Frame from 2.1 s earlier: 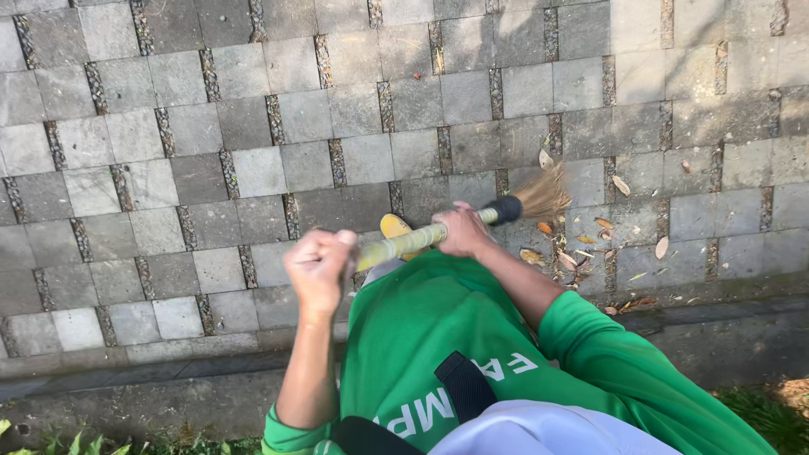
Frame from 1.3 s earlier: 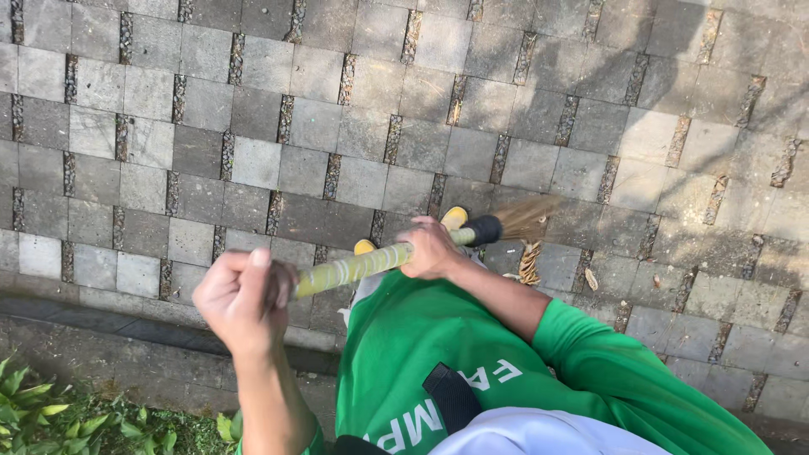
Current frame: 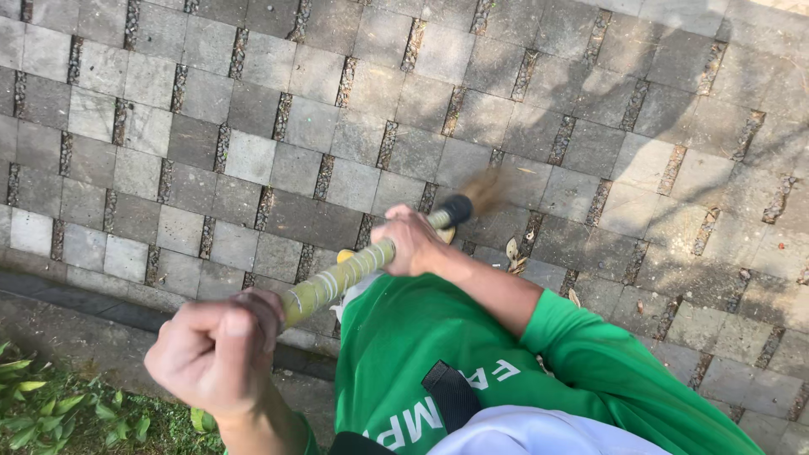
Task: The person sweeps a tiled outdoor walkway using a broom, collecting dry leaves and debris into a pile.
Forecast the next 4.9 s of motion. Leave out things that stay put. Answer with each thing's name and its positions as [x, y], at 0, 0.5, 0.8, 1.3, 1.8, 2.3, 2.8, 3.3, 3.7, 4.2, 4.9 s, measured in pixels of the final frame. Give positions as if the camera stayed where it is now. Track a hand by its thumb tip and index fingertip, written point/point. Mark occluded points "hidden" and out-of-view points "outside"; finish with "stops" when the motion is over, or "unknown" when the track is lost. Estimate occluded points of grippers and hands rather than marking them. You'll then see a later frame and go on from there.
straw broom with bamboo handle: [394, 245] [457, 195] [425, 159] [391, 103] outside outside outside outside outside outside [587, 112]
left hand: [257, 297]/[266, 313] [367, 189]/[362, 206] [431, 224]/[402, 232] [194, 12]/[209, 45] outside outside outside outside outside outside [609, 103]/[588, 108]
right hand: [380, 255]/[386, 246] [441, 203]/[442, 194] [393, 181]/[414, 172] [378, 156]/[386, 141] [336, 47]/[337, 34] outside outside outside [549, 16]/[560, 8] [515, 21]/[534, 16] [517, 141]/[531, 138]

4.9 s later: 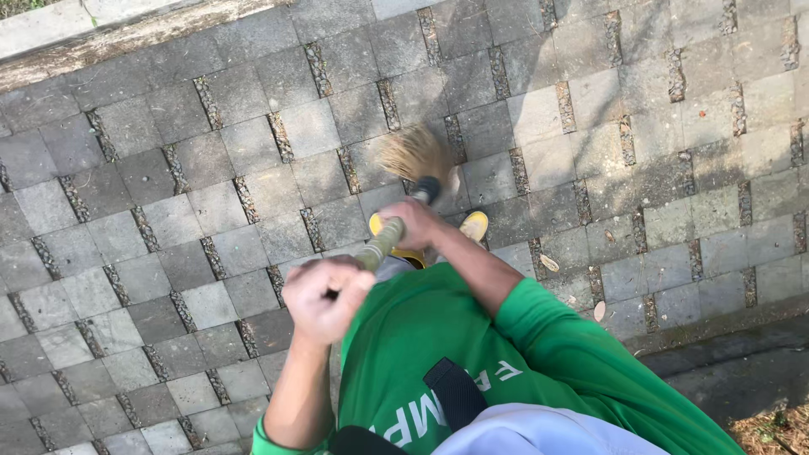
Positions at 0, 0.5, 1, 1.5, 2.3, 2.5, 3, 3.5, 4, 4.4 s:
straw broom with bamboo handle: [399, 221] [473, 246] [554, 276] [556, 203] [561, 72] outside [680, 27] outside outside outside
left hand: [374, 278]/[362, 286] [510, 378]/[484, 363] [508, 296]/[503, 307] [516, 224]/[508, 234] [497, 7]/[499, 29] outside outside outside outside outside
right hand: [377, 240]/[388, 230] [435, 266]/[443, 251] [508, 282]/[512, 274] [511, 218]/[516, 206] [508, 122]/[513, 110] [491, 73]/[503, 56] [584, 94]/[588, 80] [605, 45]/[608, 32] outside [675, 4]/outside

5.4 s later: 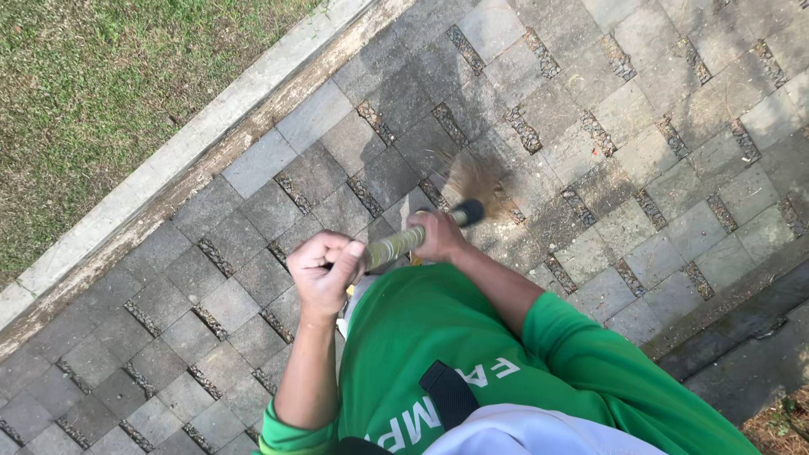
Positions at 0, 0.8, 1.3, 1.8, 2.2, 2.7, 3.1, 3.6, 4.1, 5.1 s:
straw broom with bamboo handle: [426, 233] [471, 220] [448, 73] outside [513, 2] outside outside outside outside outside
left hand: [372, 254]/[365, 262] [399, 204]/[396, 214] [489, 137]/[473, 135] outside outside outside outside outside outside outside
right hand: [407, 245]/[411, 234] [448, 227]/[451, 220] [417, 119]/[424, 103] [426, 22]/[443, 13] [468, 57]/[478, 41] outside outside outside outside outside

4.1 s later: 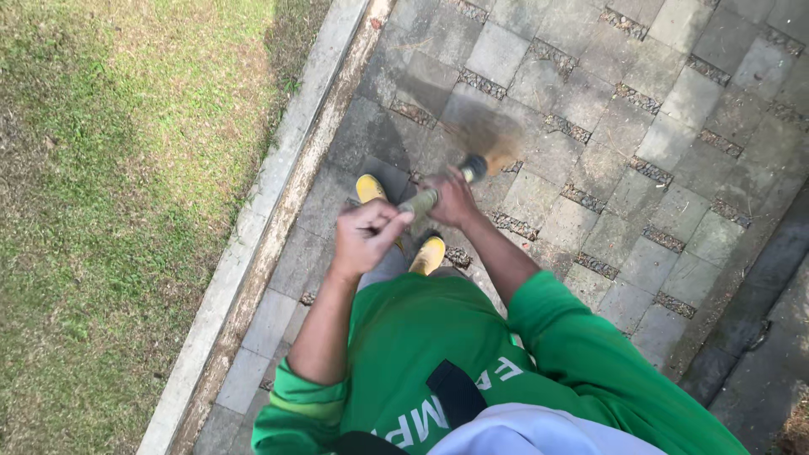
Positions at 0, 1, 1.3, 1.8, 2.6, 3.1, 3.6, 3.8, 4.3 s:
straw broom with bamboo handle: [437, 193] [390, 87] outside [516, 1] outside outside outside outside outside
left hand: [407, 214]/[397, 223] outside/[238, 11] [438, 15]/[422, 5] outside outside outside outside outside outside
right hand: [413, 204]/[423, 191] [374, 136]/[385, 126] [388, 62]/[400, 47] [462, 81]/[470, 72] outside [521, 22]/[526, 7] outside outside outside

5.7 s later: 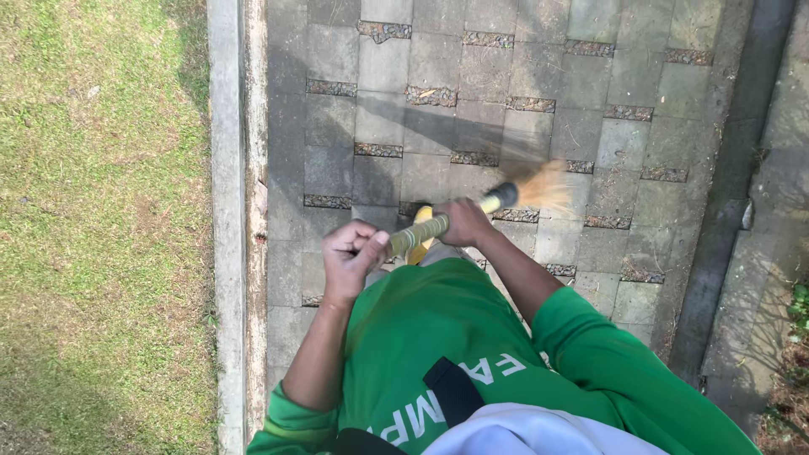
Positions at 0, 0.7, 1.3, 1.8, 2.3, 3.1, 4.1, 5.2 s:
straw broom with bamboo handle: [450, 221] [446, 157] [294, 8] outside outside outside outside outside
broad yellow-green leaf: outside outside outside outside outside outside [702, 82] [702, 82]
left hand: [381, 233]/[379, 243] [385, 166]/[383, 179] [367, 18]/[342, 38] outside outside outside outside outside
right hand: [432, 236]/[433, 226] [434, 179]/[428, 164] [295, 84]/[307, 67] [333, 56]/[333, 39] [435, 25]/[440, 16] outside outside outside

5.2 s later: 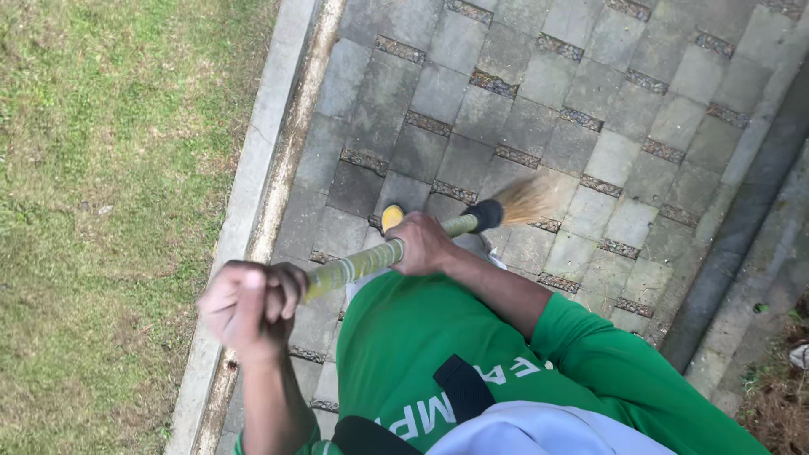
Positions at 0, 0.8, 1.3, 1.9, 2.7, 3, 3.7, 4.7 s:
straw broom with bamboo handle: [407, 246] [471, 149] [537, 124] [571, 115] outside outside outside [662, 83]
narrow tan dry leaf: hidden hidden outside outside outside outside [715, 102] outside
left hand: [257, 274]/[274, 283] [463, 181]/[452, 193] [513, 121]/[503, 135] [516, 92]/[514, 109] outside outside outside outside
right hand: [394, 257]/[398, 251] [421, 181]/[427, 166] [473, 144]/[484, 132] [517, 144]/[523, 129] [436, 31]/[437, 12] outside outside [572, 118]/[578, 107]

